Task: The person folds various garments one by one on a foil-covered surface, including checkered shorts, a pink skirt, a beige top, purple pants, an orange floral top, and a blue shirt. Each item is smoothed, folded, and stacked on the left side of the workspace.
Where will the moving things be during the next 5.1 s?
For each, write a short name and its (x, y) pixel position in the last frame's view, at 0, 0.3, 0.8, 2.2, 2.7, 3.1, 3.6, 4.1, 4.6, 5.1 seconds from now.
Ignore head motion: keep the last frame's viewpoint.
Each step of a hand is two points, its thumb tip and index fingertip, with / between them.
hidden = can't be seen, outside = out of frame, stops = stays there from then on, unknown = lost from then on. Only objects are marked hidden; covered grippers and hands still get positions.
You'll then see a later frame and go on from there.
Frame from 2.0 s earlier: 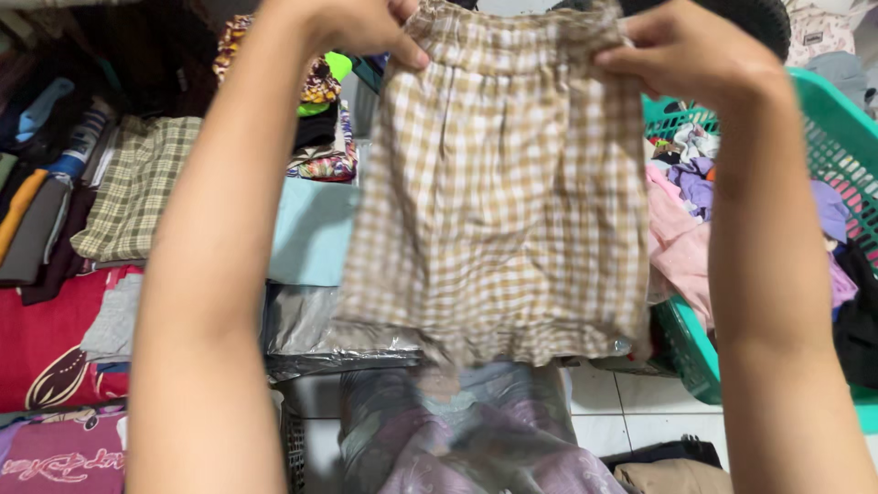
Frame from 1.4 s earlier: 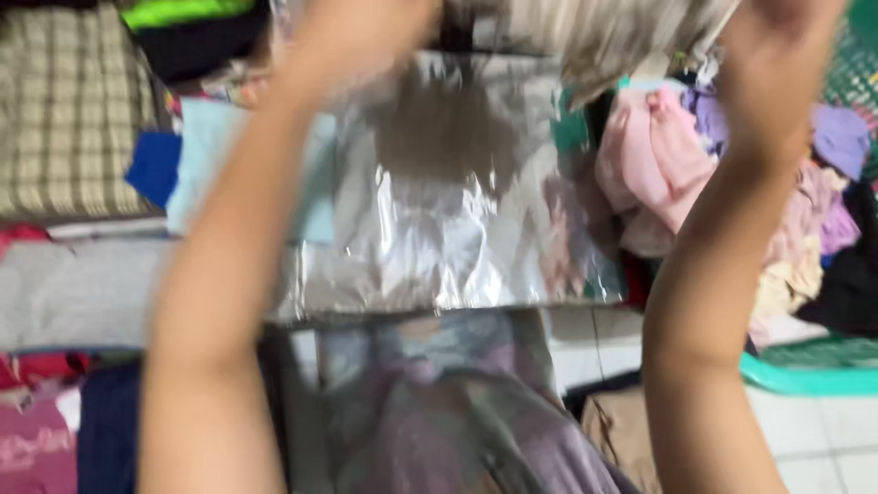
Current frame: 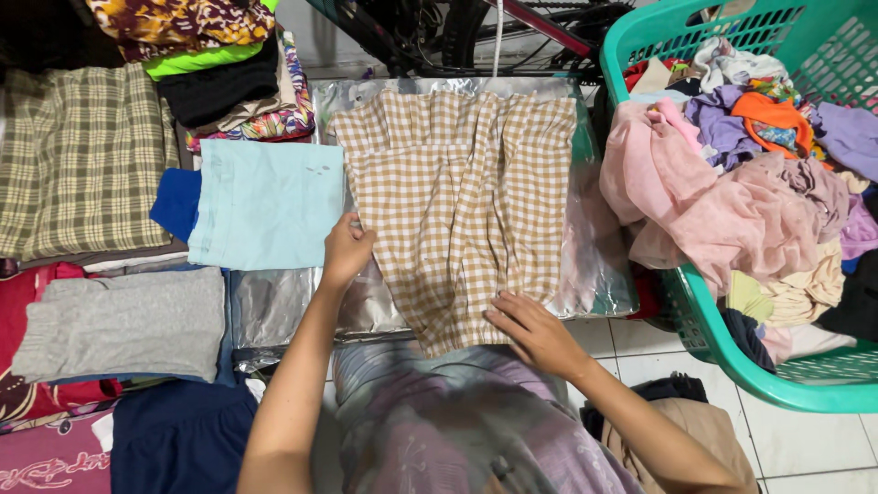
tan and white checkered shorts: (457, 213) (462, 220) (478, 224) (475, 220) (444, 212) (452, 206) (471, 209) (386, 213) (166, 289) (162, 302)
left hand: (372, 232)/(364, 220) (416, 297)/(420, 256) (420, 285)/(426, 287) (382, 217)/(360, 220) (373, 204)/(361, 208) (431, 195)/(426, 188) (494, 245)/(475, 215) (347, 235)/(388, 224) (93, 362)/(97, 336) (56, 374)/outside
right hand: (511, 336)/(489, 311) (526, 344)/(509, 325) (567, 252)/(558, 231) (581, 230)/(607, 228) (523, 210)/(527, 169) (438, 231)/(430, 208) (494, 204)/(505, 198) (391, 286)/(367, 221) (319, 333)/(288, 303) (250, 349)/(229, 309)

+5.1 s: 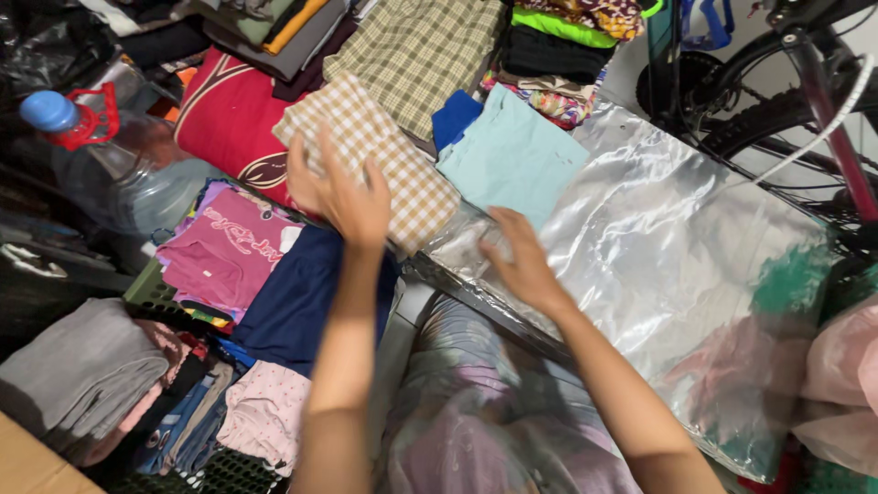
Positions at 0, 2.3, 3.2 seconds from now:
tan and white checkered shorts: (373, 162) (429, 163) (429, 163)
pink polka-dot skirt: (844, 384) outside (745, 320)
left hand: (373, 161)/(327, 126) outside (629, 270)/(642, 266)
right hand: (478, 248)/(487, 209) (785, 410)/(795, 406) (701, 312)/(717, 293)

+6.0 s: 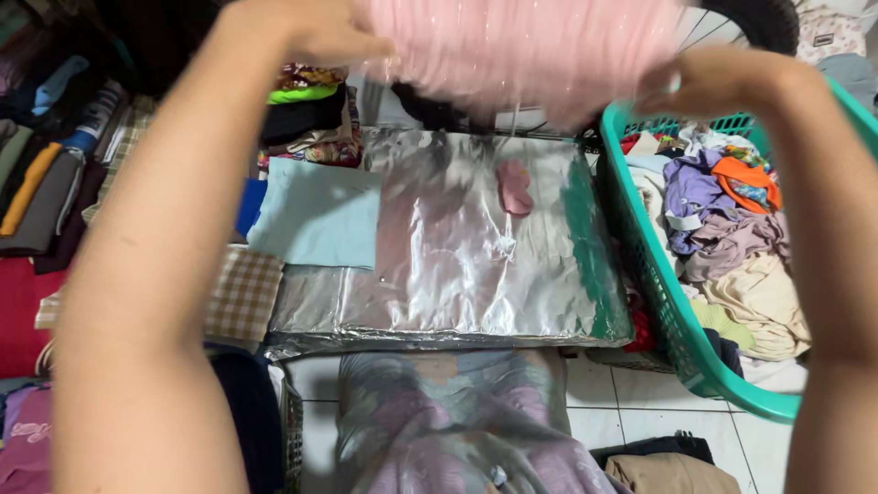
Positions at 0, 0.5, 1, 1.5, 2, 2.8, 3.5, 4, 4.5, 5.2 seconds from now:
pink polka-dot skirt: (521, 48) (498, 226) (518, 74) (495, 233) (494, 244) (489, 251) (484, 254) (493, 261) (508, 264) (485, 261)
left hand: (389, 54)/(367, 50) (360, 81)/(340, 76) (367, 40)/(360, 29) (390, 322)/(397, 320) (396, 293)/(361, 276) (362, 193)/(355, 183) (412, 167)/(414, 158) (566, 255)/(555, 221) (479, 291)/(467, 246) (459, 282)/(468, 274)
right hand: (640, 92)/(653, 83) (638, 87)/(639, 89) (695, 73)/(702, 72) (579, 342)/(574, 325) (454, 348)/(456, 298) (407, 342)/(393, 317) (398, 340)/(405, 339) (576, 324)/(583, 322) (567, 315)/(563, 315) (466, 285)/(466, 249)

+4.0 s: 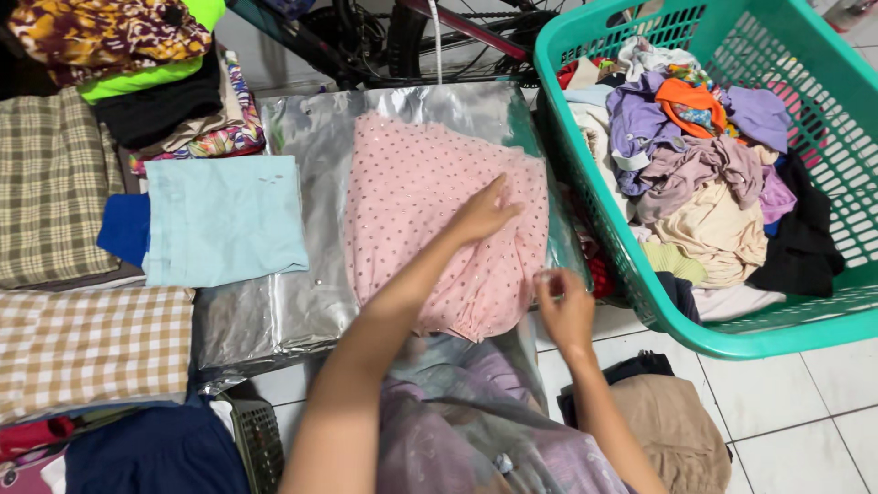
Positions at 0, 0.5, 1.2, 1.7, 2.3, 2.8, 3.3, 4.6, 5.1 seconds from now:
pink polka-dot skirt: (446, 226) (462, 227) (438, 228) (432, 230) (420, 207) (428, 203) (363, 171) (60, 354) (93, 316)
small pink sock: (455, 271) (455, 271) (455, 271) (455, 271) (455, 271) (455, 271) hidden (321, 248) (424, 285)
left hand: (519, 208)/(503, 174) (435, 264)/(414, 217) (414, 255)/(422, 245) (396, 204)/(378, 168) (377, 236)/(383, 226) (403, 183)/(393, 189) (308, 193)/(305, 157) outside (369, 323)/(361, 258)
right hand: (537, 279)/(545, 276) (528, 269)/(524, 268) (420, 261)/(413, 221) (485, 257)/(449, 233) (447, 206)/(441, 229) (449, 202)/(458, 193) (359, 175)/(351, 136) (328, 273)/(323, 246) (429, 286)/(426, 265)

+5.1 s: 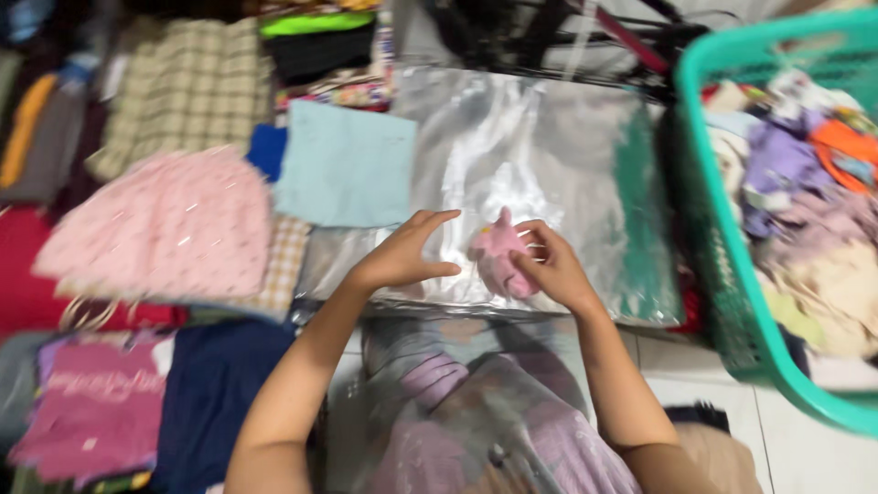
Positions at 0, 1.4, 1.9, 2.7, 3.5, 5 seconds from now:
small pink sock: (502, 257) outside outside outside hidden hidden
mauve garment: hidden outside (587, 183) (447, 219) outside outside
beige garment: (827, 291) (827, 291) (827, 291) (827, 291) (827, 291) (571, 189)
left hand: (455, 274)/(458, 213) (862, 205)/(874, 218) (515, 85)/(537, 88) (440, 174)/(434, 167) (772, 241)/(777, 229) (585, 174)/(604, 134)
right hand: (515, 255)/(516, 235) (847, 331)/outside (664, 233)/(655, 229) (470, 230)/(470, 196) outside (627, 187)/(623, 167)

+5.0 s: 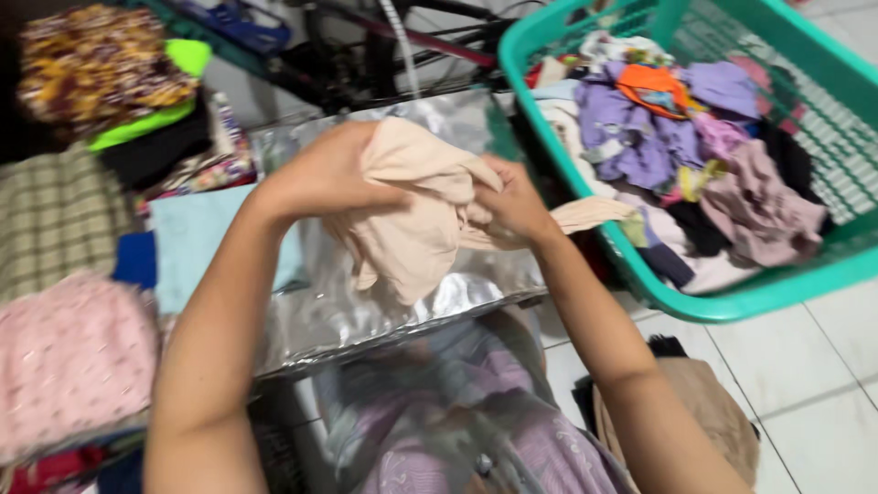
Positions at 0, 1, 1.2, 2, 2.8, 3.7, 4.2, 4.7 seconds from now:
beige garment: (418, 206) (384, 270) (382, 269) (371, 279) (381, 267) (367, 226) (316, 35) outside
left hand: (403, 195)/(409, 154) (223, 236)/(224, 235) (238, 278)/(229, 289) (215, 322)/(219, 324) (172, 312)/(130, 280) (56, 291)/(76, 273) outside outside
right hand: (467, 188)/(457, 171) (478, 181)/(486, 163) (473, 196)/(481, 186) (482, 176)/(490, 174) (494, 152)/(497, 154) (534, 76)/(528, 76) outside unknown

